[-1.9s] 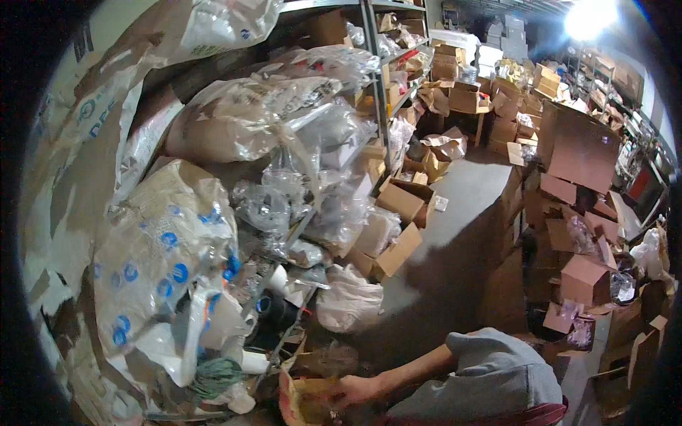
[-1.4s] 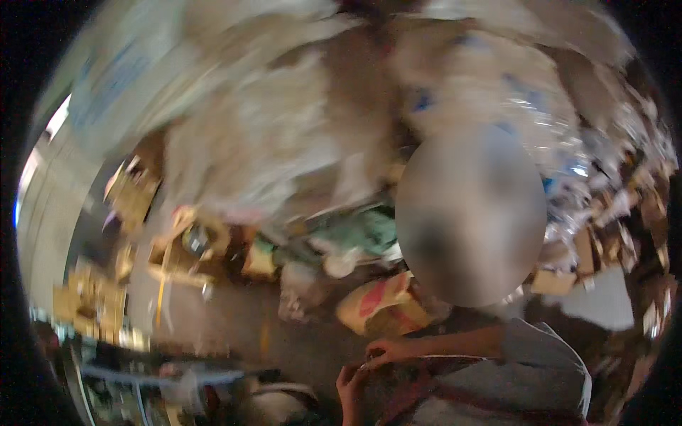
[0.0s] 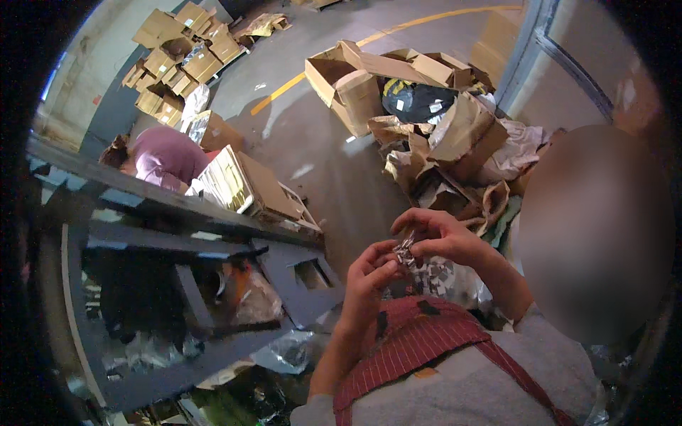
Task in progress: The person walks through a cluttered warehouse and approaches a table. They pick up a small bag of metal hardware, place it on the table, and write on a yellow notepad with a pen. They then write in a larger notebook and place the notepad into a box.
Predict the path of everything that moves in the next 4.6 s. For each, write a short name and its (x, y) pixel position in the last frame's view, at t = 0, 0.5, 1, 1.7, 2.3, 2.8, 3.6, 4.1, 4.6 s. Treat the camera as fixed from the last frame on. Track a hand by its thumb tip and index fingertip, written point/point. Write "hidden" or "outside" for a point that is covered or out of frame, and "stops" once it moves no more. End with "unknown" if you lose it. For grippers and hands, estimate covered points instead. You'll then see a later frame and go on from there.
small clear bag of metal hardware: (404, 252) (324, 114) (286, 61) (247, 46) (215, 53) (206, 41) (182, 53) (163, 69) (150, 80)
left hand: (390, 258)/(394, 245) (309, 116)/(321, 118) (280, 68)/(286, 69) (249, 48)/(251, 49) (218, 56)/(219, 57) (204, 43)/(208, 42) (179, 56)/(185, 53) (162, 70)/(165, 68) (151, 82)/(153, 79)
right hand: (412, 253)/(397, 231) (319, 101)/(314, 104) (279, 53)/(274, 58) (242, 43)/(240, 49) (212, 48)/(210, 53) (206, 39)/(203, 44) (179, 54)/(178, 58) (161, 70)/(160, 74) (147, 80)/(147, 84)

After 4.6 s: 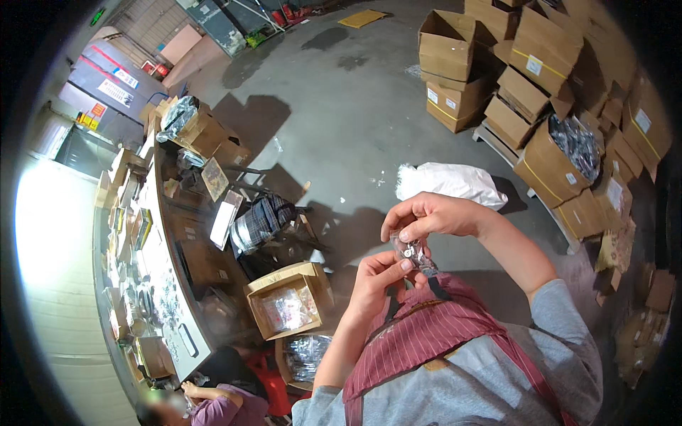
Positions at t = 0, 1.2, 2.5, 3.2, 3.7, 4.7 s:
small clear bag of metal hardware: (412, 252) (257, 153) (236, 124) (197, 137) (187, 133) (182, 139)
left hand: (406, 258)/(419, 264) (259, 155)/(268, 159) (240, 123)/(243, 126) (197, 137)/(200, 137) (188, 132)/(191, 133) (183, 139)/(185, 141)
right hand: (406, 241)/(389, 241) (253, 143)/(250, 150) (232, 122)/(232, 122) (194, 138)/(196, 138) (186, 131)/(187, 132) (182, 137)/(181, 141)

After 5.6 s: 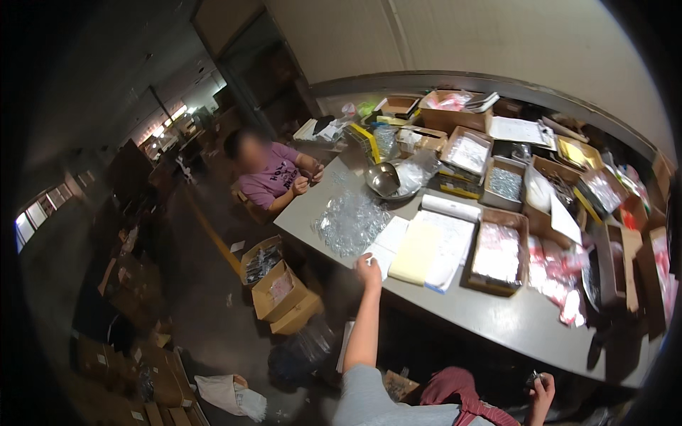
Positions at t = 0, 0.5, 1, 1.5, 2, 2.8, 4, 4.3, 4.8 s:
small clear bag of metal hardware: (536, 379) hidden hidden hidden hidden (516, 271) (503, 276) (509, 268) (500, 275)
left hand: (374, 260)/(370, 256) (351, 257)/(348, 256) (359, 252)/(349, 252) (360, 249)/(349, 251) (343, 251)/(344, 250) (508, 280)/(513, 287) (496, 281)/(500, 273) (497, 269)/(503, 271) (494, 267)/(500, 272)
right hand: (538, 378)/(539, 377) (545, 338)/(549, 343) (542, 321)/(545, 325) (542, 321)/(545, 325) (553, 347)/(547, 353) (526, 264)/(526, 259) (510, 277)/(509, 280) (499, 276)/(504, 269) (508, 273)/(507, 276)

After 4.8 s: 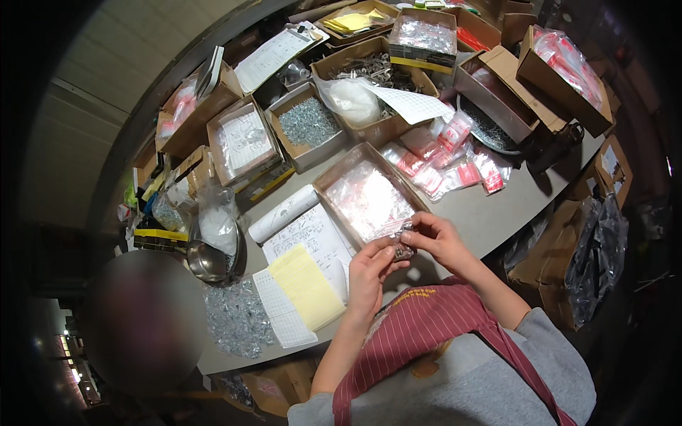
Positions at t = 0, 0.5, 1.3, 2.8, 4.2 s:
small clear bag of metal hardware: (401, 245) (402, 240) (389, 245) (386, 244) (386, 252)
left hand: (388, 249)/(396, 241) (391, 256)/(395, 247) (385, 258)/(381, 247) stops
right hand: (407, 235)/(406, 235) (411, 223)/(402, 227) (401, 255)/(390, 219) (400, 255)/(385, 223) (394, 248)/(387, 244)

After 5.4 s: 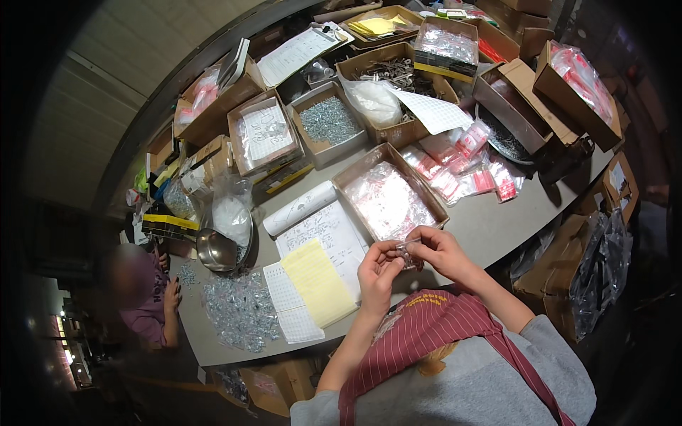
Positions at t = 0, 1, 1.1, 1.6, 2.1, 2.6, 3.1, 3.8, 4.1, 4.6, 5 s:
small clear bag of metal hardware: (406, 253) (416, 244) (415, 243) (413, 250) (412, 250) (410, 251) (410, 254) (407, 251) (409, 252) (390, 261) (375, 268)
left hand: (400, 261)/(399, 246) (405, 241)/(408, 239) (405, 241)/(408, 238) (400, 241)/(396, 241) (401, 243)/(397, 243) (399, 245)/(395, 244) (396, 246)/(392, 244) (390, 245)/(386, 240) (410, 259)/(403, 230) (385, 247)/(400, 251) (368, 257)/(378, 251)
right hand: (409, 248)/(407, 246) (410, 244)/(413, 239) (410, 244)/(413, 240) (411, 242)/(413, 238) (414, 239)/(415, 238) (418, 245)/(421, 242) (421, 246)/(423, 242) (418, 247)/(422, 247) (413, 247)/(415, 248) (424, 231)/(424, 232) (448, 219)/(444, 212)

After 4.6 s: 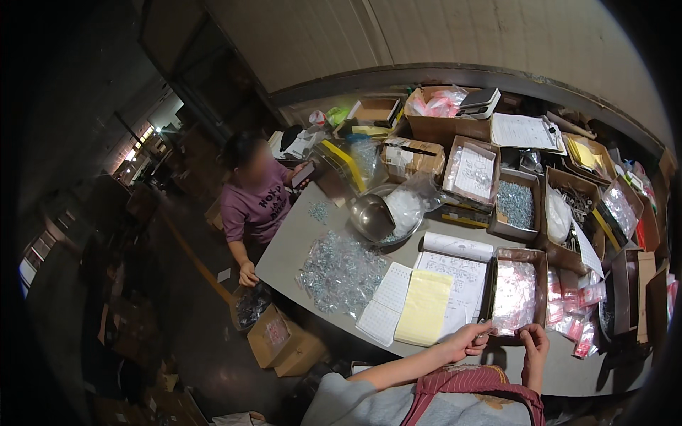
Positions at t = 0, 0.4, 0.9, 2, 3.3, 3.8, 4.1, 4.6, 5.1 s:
small clear bag of metal hardware: (483, 334) (468, 331) (465, 315) (462, 284) (510, 311) (528, 331) (536, 341) (550, 326) (541, 327)
left hand: (489, 322)/(495, 333) (471, 320)/(480, 321) (467, 313)/(475, 317) (466, 282)/(466, 298) (505, 307)/(510, 311) (536, 346)/(543, 333) (460, 319)/(451, 300) (412, 336)/(385, 315) (407, 318)/(398, 302)
right hand: (523, 331)/(522, 332) (539, 336)/(540, 330) (546, 351)/(546, 347) (543, 352)/(542, 349) (537, 347)/(535, 344) (531, 350)/(531, 339) (537, 345)/(535, 345) (544, 328)/(545, 327) (537, 327)/(534, 328)

